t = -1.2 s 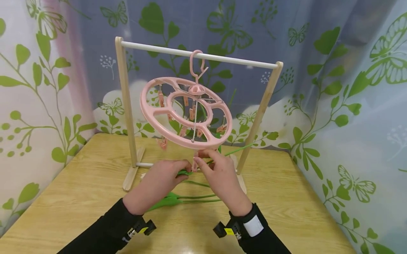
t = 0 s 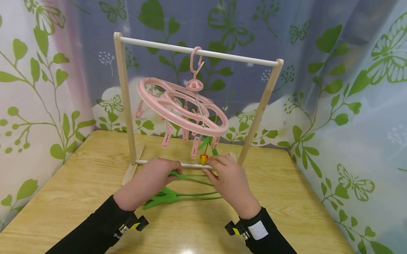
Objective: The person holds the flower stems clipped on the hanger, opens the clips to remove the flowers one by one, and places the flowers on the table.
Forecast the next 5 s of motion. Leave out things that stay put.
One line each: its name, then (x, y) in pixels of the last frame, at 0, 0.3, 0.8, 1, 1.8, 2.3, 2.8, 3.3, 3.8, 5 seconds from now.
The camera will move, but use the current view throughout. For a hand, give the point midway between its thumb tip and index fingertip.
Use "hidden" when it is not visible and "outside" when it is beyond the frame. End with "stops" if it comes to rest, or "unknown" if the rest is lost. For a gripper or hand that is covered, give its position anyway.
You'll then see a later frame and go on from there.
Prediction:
white artificial tulip: (178, 174) (176, 173) (176, 171) (177, 171) (177, 171) (177, 174) (176, 176) (176, 178) (176, 180) (176, 183)
right hand: (203, 166) (204, 171) (204, 172) (205, 171) (204, 171) (203, 173) (202, 176) (202, 178) (201, 180) unknown

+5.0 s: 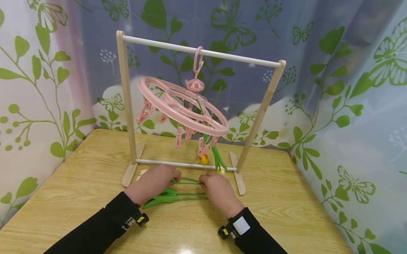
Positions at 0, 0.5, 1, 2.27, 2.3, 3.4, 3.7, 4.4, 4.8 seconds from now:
white artificial tulip: (177, 183) (177, 184) (176, 185) (174, 191) (174, 191) (169, 187) stops

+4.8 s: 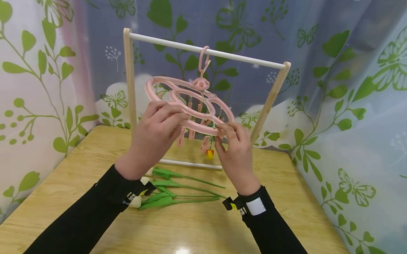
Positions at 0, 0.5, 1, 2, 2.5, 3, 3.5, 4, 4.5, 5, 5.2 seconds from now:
left hand: (186, 120) (185, 127) (191, 133) (194, 137) (192, 135) (191, 134) (187, 131) (197, 133) (190, 132) (194, 135) (190, 135)
right hand: (217, 131) (214, 134) (207, 137) (210, 135) (215, 134) (211, 135) (215, 133) (210, 135) (218, 133) (220, 134) (223, 133)

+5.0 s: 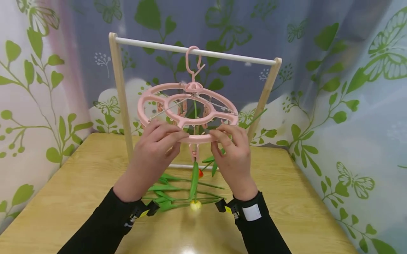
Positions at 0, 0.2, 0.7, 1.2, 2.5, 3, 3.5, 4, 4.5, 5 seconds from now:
pink round clip hanger: (189, 110) (189, 110) (188, 111) (191, 111) (178, 107) (173, 106) (176, 109) (174, 108) stops
pale yellow artificial tulip: (195, 174) (195, 174) (195, 174) (189, 166) (182, 172) (170, 167) (157, 165) (167, 161) (178, 161) (181, 167)
left hand: (186, 137) (182, 138) (191, 158) (187, 172) (177, 178) (159, 172) (149, 168) (162, 160) (172, 157) (178, 165)
right hand: (213, 135) (216, 134) (213, 136) (222, 139) (207, 141) (207, 139) (210, 135) (210, 141) (198, 147) (201, 150)

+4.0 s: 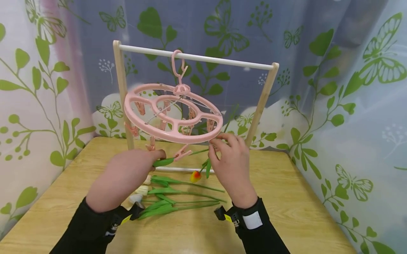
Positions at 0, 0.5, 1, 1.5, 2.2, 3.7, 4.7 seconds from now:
pale yellow artificial tulip: (166, 162) (176, 162) (179, 167) (176, 173) (174, 168) (174, 177) (173, 178)
left hand: (162, 162) (172, 159) (178, 167) (174, 172) (171, 169) (171, 178) (170, 177)
right hand: (209, 143) (198, 149) (200, 152) (201, 149) (200, 171) (200, 176) (199, 177)

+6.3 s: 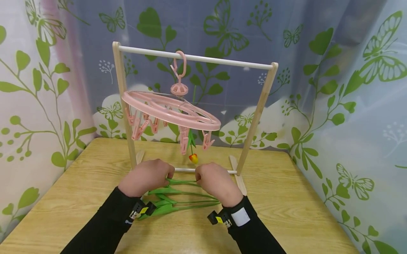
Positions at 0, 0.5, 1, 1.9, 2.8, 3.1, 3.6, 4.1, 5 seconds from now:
left hand: (169, 179) (170, 181) (169, 182) (169, 183) (170, 185) (170, 187) (171, 188) (170, 189) (172, 192)
right hand: (198, 180) (199, 180) (200, 182) (200, 184) (199, 187) (199, 187) (200, 186) (200, 188) (199, 190)

